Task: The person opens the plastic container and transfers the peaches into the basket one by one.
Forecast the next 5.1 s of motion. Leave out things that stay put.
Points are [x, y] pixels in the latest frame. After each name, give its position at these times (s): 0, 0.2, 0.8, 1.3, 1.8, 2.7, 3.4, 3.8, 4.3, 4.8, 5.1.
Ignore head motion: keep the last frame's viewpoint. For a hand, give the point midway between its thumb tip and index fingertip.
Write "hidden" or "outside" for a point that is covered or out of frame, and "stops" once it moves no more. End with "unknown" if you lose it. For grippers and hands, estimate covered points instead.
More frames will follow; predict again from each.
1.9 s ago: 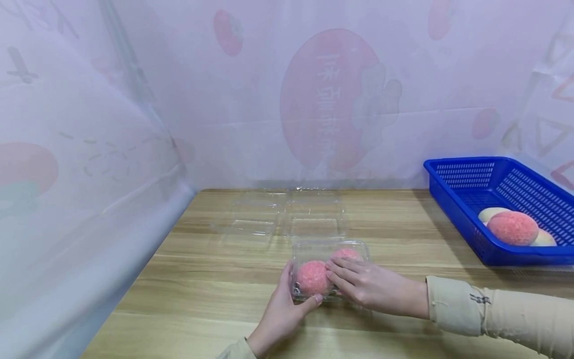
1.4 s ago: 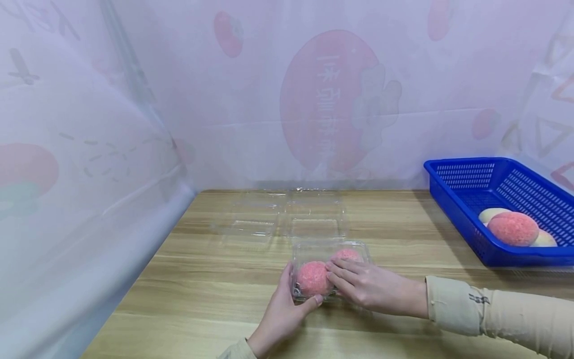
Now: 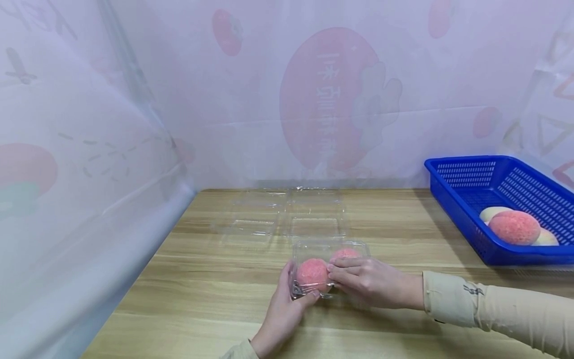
right hand: [324, 279] [324, 279] [324, 279] [325, 278] [325, 278] [329, 259] [329, 252] [330, 249] [329, 241] [326, 224] [324, 214]

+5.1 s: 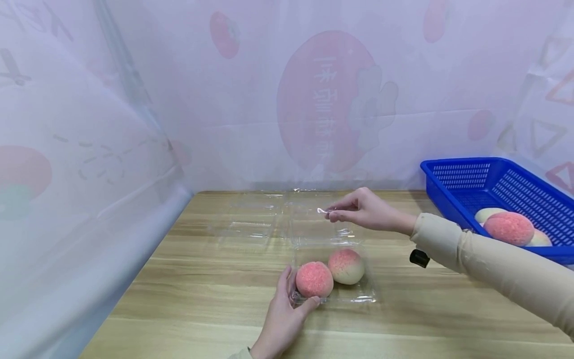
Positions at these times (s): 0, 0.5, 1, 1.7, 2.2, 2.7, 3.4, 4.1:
right hand: [321, 215] [324, 200] [326, 196] [345, 205] [343, 230] [343, 250] [342, 257] [337, 262]

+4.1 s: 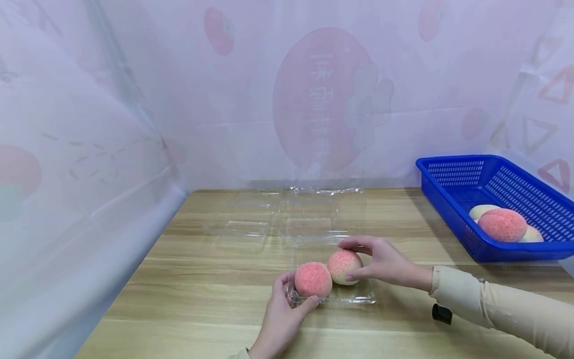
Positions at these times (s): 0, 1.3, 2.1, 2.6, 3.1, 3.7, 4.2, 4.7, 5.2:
pink and cream peach: [345, 267] [347, 270] [348, 266] [347, 262] [348, 259] [348, 255] [354, 249] [369, 236] hidden
right hand: [334, 260] [334, 270] [336, 265] [336, 260] [336, 257] [337, 253] [344, 247] [360, 234] unknown

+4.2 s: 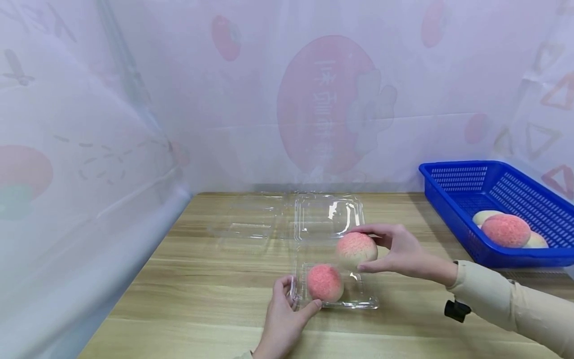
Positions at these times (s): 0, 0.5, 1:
pink and cream peach: [356, 251] [371, 239] hidden
right hand: [347, 250] [363, 237] unknown

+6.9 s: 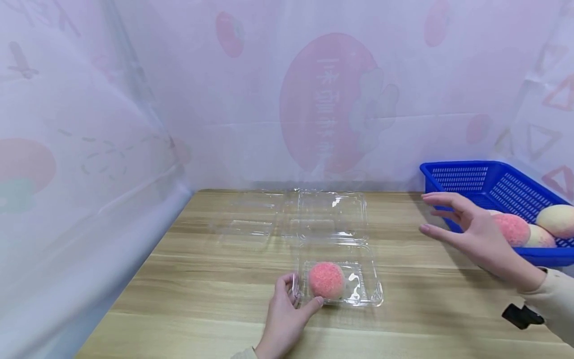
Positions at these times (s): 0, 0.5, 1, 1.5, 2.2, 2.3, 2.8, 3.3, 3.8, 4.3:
right hand: [415, 213] [377, 237] [355, 258] [334, 263] [325, 269] [324, 268] [321, 269] [319, 271] [314, 273] [310, 274]

